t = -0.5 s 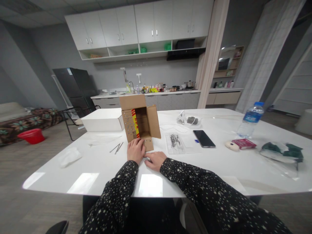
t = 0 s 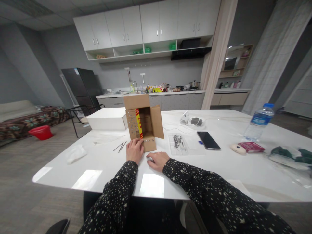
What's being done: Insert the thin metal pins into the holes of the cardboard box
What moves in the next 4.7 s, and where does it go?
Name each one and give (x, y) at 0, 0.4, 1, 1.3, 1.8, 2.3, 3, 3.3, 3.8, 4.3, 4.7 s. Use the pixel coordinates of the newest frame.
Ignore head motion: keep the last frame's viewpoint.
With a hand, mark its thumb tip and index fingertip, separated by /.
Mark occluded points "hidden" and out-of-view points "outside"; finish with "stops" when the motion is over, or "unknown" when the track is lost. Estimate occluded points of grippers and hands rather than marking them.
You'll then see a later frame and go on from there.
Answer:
left hand: (141, 146)/(143, 141) (139, 145)/(141, 142) (136, 146)/(139, 143) (136, 146)/(139, 143) (136, 147)/(140, 143) (135, 147)/(140, 142) (137, 147)/(139, 143) (137, 146)/(138, 144) (137, 145)/(137, 143) (143, 149)/(146, 148) (145, 151)/(148, 151)

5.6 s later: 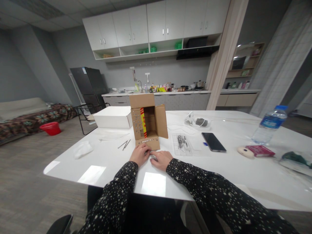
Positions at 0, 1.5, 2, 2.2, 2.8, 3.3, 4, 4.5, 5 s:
left hand: (148, 151)/(151, 151) (141, 144)/(139, 139) (140, 143)/(140, 141) (140, 143)/(140, 142) (139, 143)/(141, 142) (140, 143)/(141, 142) (142, 143)/(144, 141) stops

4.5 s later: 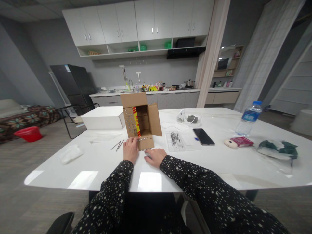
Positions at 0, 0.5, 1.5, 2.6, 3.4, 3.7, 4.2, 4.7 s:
left hand: (135, 144)/(139, 140) (137, 143)/(139, 140) (136, 141)/(136, 139) (145, 147)/(147, 145) (144, 148)/(146, 148) (145, 149)/(146, 149) stops

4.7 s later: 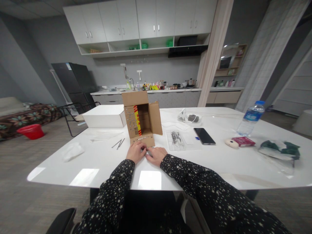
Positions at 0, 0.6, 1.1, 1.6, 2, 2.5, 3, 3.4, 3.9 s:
left hand: (145, 149)/(146, 149) (145, 149)/(146, 148) (141, 144)/(142, 142) (139, 143)/(139, 139) (139, 142)/(139, 140) (138, 140)/(139, 140) (139, 140)/(138, 140) (137, 139)/(136, 140) (142, 142)/(142, 142)

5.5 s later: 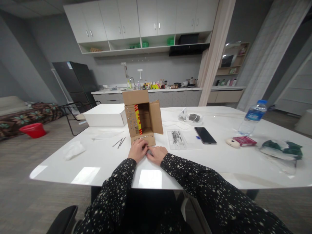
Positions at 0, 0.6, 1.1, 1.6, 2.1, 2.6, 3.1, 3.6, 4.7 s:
left hand: (146, 146)/(148, 146) (140, 142)/(140, 138) (139, 141)/(140, 139) (137, 141)/(138, 138) (137, 141)/(139, 138) (138, 141)/(140, 138) (140, 141)/(142, 138) (140, 141)/(143, 138) (142, 139)/(143, 136)

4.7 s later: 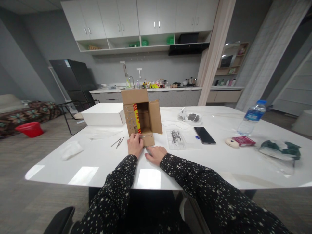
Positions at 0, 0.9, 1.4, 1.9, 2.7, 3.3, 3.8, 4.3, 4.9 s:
left hand: (141, 139)/(142, 136) (140, 140)/(141, 137) (140, 139)/(140, 138) (138, 138)/(139, 137) (144, 143)/(146, 142) (145, 144)/(147, 144) (145, 145)/(147, 144) (145, 144)/(147, 144) (142, 142)/(143, 138)

